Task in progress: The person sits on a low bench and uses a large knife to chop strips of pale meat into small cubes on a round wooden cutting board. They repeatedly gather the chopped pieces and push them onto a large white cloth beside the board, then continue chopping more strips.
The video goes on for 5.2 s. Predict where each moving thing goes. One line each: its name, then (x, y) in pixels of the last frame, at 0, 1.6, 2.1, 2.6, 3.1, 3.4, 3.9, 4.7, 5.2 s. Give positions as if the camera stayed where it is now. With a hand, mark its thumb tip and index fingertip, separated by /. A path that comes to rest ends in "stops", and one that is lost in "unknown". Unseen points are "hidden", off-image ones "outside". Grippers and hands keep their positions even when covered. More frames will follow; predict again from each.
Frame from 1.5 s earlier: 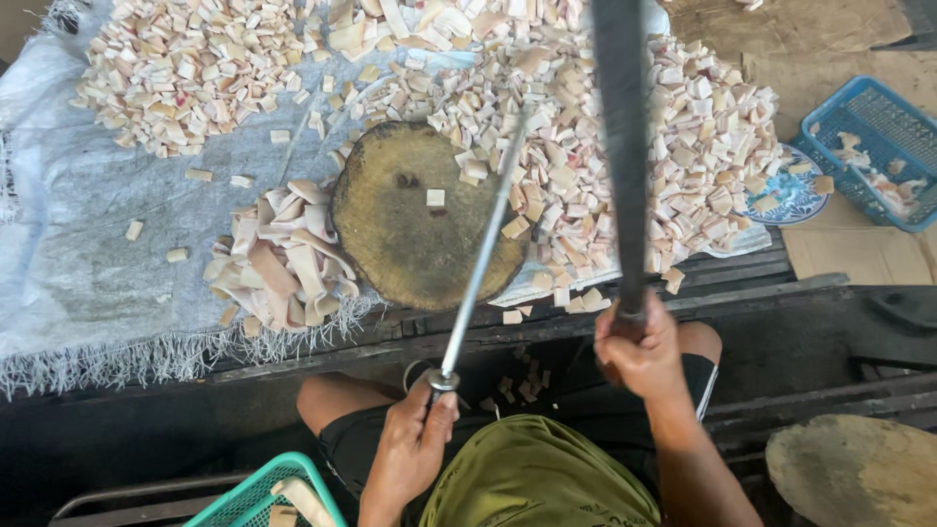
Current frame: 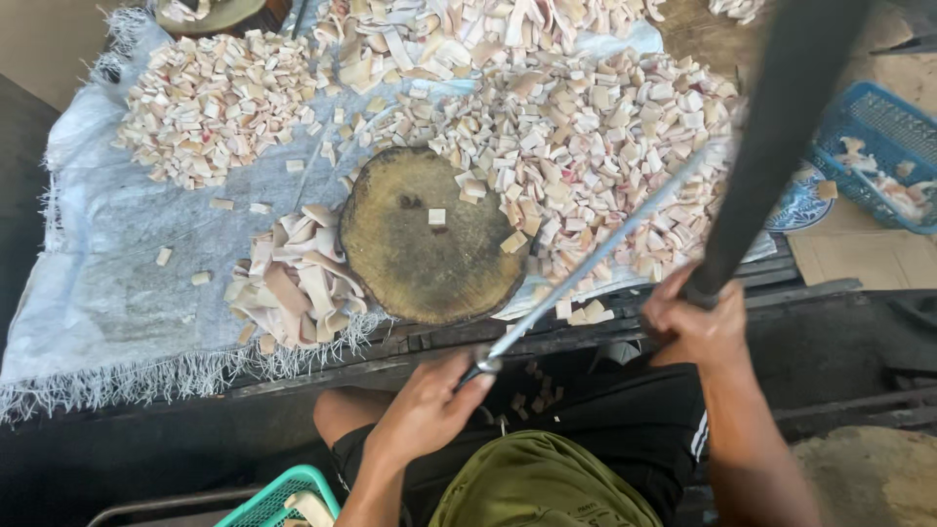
large machete-like knife: (764, 146) (593, 212) (530, 268) (478, 314) (744, 199) (523, 240) (432, 227) (509, 229) (502, 263)
honing steel with black and red handle: (586, 271) (551, 243) (497, 280) (520, 251) (544, 252) (466, 248) (330, 227) (335, 238) (335, 238)
left hand: (487, 377)/(480, 369) (494, 325)/(484, 328) (442, 365)/(437, 372) (464, 335)/(453, 344) (459, 354)/(455, 348) (444, 294)/(437, 303) (342, 265)/(331, 276) (319, 237)/(320, 242) (311, 246)/(329, 243)
right hand: (666, 311)/(671, 299) (560, 359)/(564, 354) (642, 302)/(648, 284) (545, 420)/(551, 413) (680, 276)/(684, 271) (541, 370)/(542, 364) (451, 292)/(449, 288) (538, 284)/(546, 279) (528, 305)/(527, 310)

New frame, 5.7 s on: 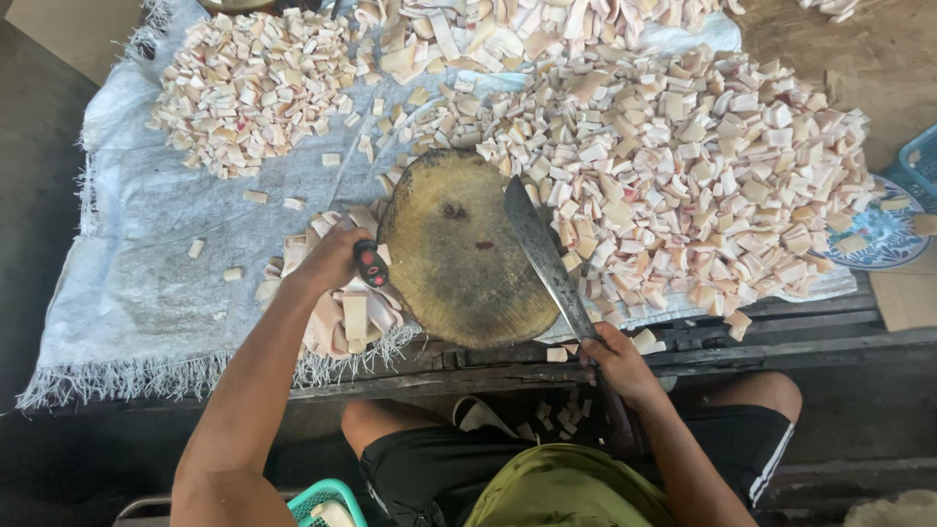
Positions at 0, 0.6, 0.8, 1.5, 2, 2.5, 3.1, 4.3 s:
large machete-like knife: (562, 290) (584, 298) (585, 295) (585, 269) (577, 260) (547, 271) (529, 308) (597, 274)
short pale meat strip: (344, 227) (463, 226) (532, 302) (517, 316) (515, 315) (512, 317) (508, 317) hidden
left hand: (357, 261)/(368, 242) (447, 272)/(451, 254) (501, 327)/(519, 298) (482, 340)/(491, 321) (476, 333)/(492, 319) (484, 329)/(495, 320) (423, 323)/(418, 311) (521, 313)/(509, 304)
right hand: (583, 341)/(582, 344) (600, 361)/(607, 318) (612, 378)/(620, 331) (623, 378)/(628, 338) (613, 381)/(620, 345) (600, 386)/(602, 347) (590, 403)/(585, 359) (631, 382)/(639, 336)

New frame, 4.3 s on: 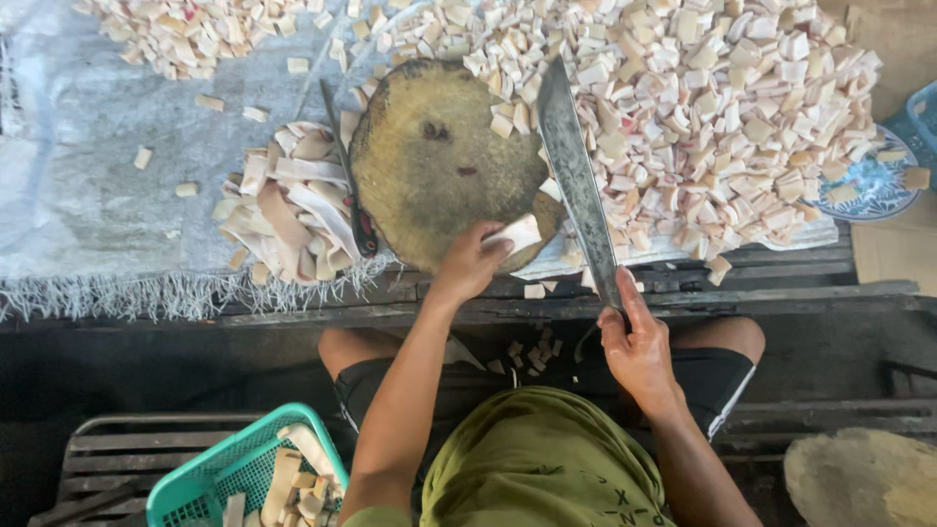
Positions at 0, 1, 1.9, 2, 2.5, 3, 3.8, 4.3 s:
large machete-like knife: (586, 205) (541, 213) (540, 227) (530, 250) (524, 195) stops
bunch of pale meat strips: (296, 181) (296, 181) (296, 181) (296, 181) (296, 181) (282, 186) (279, 161) (339, 118)
left hand: (505, 242)/(493, 234) (501, 264)/(492, 245) (489, 263)/(472, 245) (470, 250)/(455, 235) (308, 218)/(261, 211) (292, 208)/(274, 216) (283, 159)/(283, 141) (356, 155)/(334, 101)
right hand: (611, 313)/(623, 268) (588, 319)/(589, 274) (589, 337)/(589, 290) (589, 344)/(584, 300) (544, 238)/(542, 204) (311, 221)/(297, 153) (282, 149)/(286, 143) (376, 150)/(377, 128)

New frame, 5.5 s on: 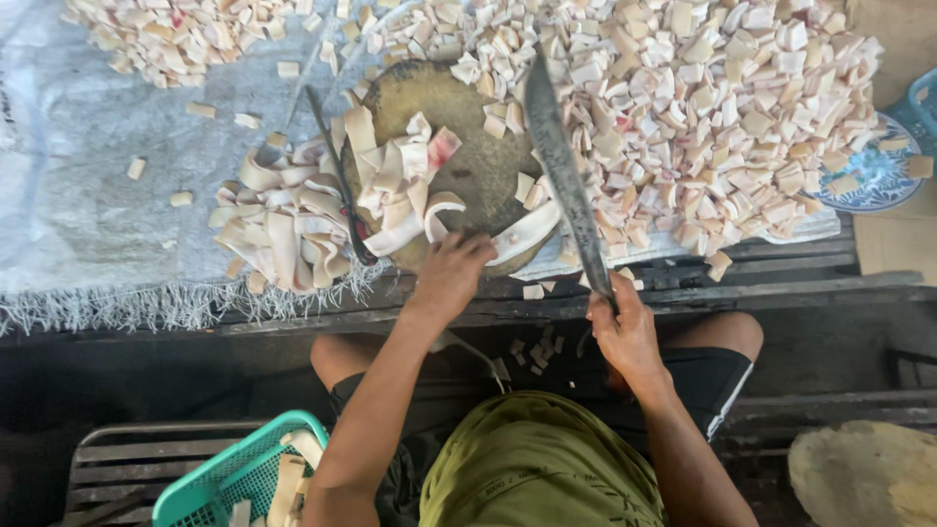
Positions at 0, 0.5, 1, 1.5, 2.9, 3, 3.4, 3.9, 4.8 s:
large machete-like knife: (574, 198) (598, 181) (597, 187) (548, 220) (566, 207) (594, 185) (586, 182) (542, 206) (557, 249)
long pale meat strip: (520, 236) (491, 256) (498, 261) (499, 258) (506, 255) (504, 251) (506, 247) (516, 241) (516, 237)
left hand: (476, 266)/(492, 251) (443, 293)/(452, 267) (466, 299)/(462, 275) (468, 288)/(466, 267) (497, 278)/(491, 246) (489, 279)/(483, 247) (496, 267)/(487, 243) (508, 257)/(501, 235) (440, 239)/(422, 215)
right hand: (593, 296)/(598, 278) (613, 312)/(631, 275) (608, 320)/(621, 283) (592, 320)/(595, 280) (598, 319)/(604, 279) (602, 321)/(614, 282) (598, 321)/(609, 281) (585, 330)/(592, 286) (602, 354)/(605, 319)

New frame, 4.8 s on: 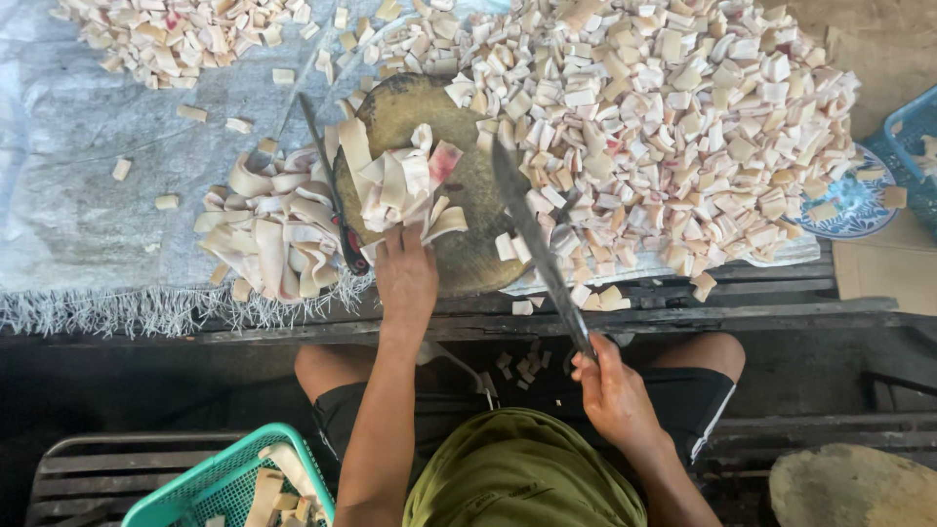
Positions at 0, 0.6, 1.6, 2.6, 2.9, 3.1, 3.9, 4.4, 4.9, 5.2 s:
large machete-like knife: (545, 261) (585, 201) (589, 231) (552, 246) (575, 193) (525, 250) (510, 266) (567, 248) (578, 229) (591, 207)
curled pale meat strip: (447, 222) (454, 222) (488, 197) (508, 257) (503, 257) (499, 262) (489, 271) hidden hidden hidden
narrow pale meat strip: (394, 246) (394, 246) (394, 246) (394, 246) (394, 246) (394, 246) (394, 246) (447, 218) (461, 209) (515, 243)
left hand: (429, 247)/(413, 223) (432, 226)/(429, 204) (479, 223)/(477, 191) (475, 285)/(480, 263) (476, 281)/(481, 274) (479, 279)/(481, 274) (433, 270)/(416, 246) (398, 265)/(395, 240) (451, 249)/(457, 220) (475, 284)/(485, 254)
right hand: (587, 365)/(591, 331) (618, 279)/(626, 243) (604, 318)/(611, 284) (586, 330)/(594, 287) (595, 327)/(607, 285) (572, 338)/(571, 293) (557, 360)/(557, 310) (601, 347)/(605, 303) (613, 314)/(616, 275) (622, 321)/(635, 281)

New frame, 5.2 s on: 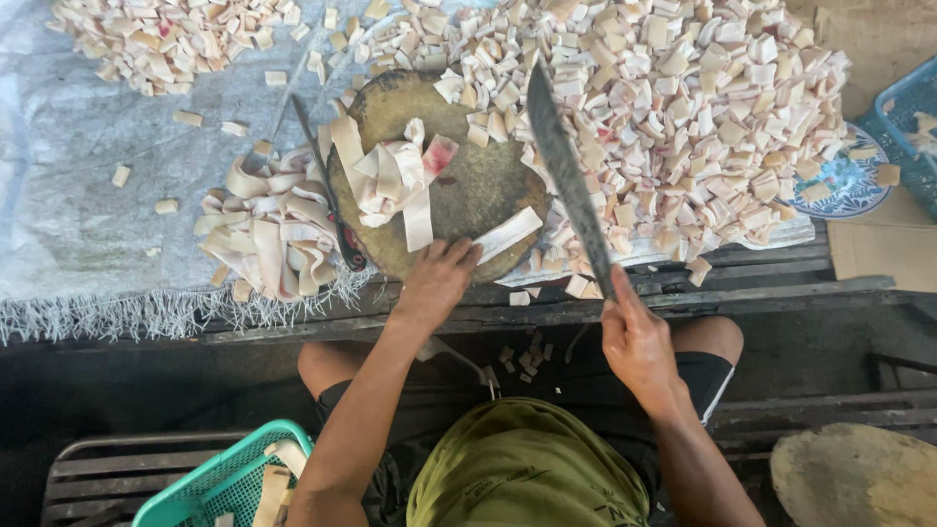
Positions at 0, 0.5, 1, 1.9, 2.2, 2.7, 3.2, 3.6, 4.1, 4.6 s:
large machete-like knife: (577, 198) (569, 199) (555, 186) (502, 236) (530, 203) (508, 280) (553, 219) (562, 207) (549, 208) (549, 196)
narrow pale meat strip: (504, 236) (489, 250) (489, 251) (486, 251) (479, 253) (478, 258) hidden hidden hidden hidden
wide pale meat strip: (419, 222) (419, 222) (419, 222) (419, 222) (419, 222) (412, 223) (422, 212) (491, 254) (487, 261) (481, 260)
left hand: (467, 278)/(477, 249) (439, 289)/(450, 268) (449, 282)/(457, 269) (452, 277)/(466, 261) (452, 277)/(463, 261) (422, 247)/(404, 223) (437, 232)/(416, 200) (471, 280)/(477, 247) (467, 290)/(462, 260) (471, 281)/(466, 256)
right hand: (612, 309)/(622, 268) (596, 307)/(604, 269) (580, 315)/(589, 276) (555, 327)/(557, 285) (563, 329)/(569, 290) (571, 372)/(568, 323) (599, 311)/(597, 269) (600, 307)/(607, 263) (587, 322)/(596, 281) (580, 320)/(589, 285)

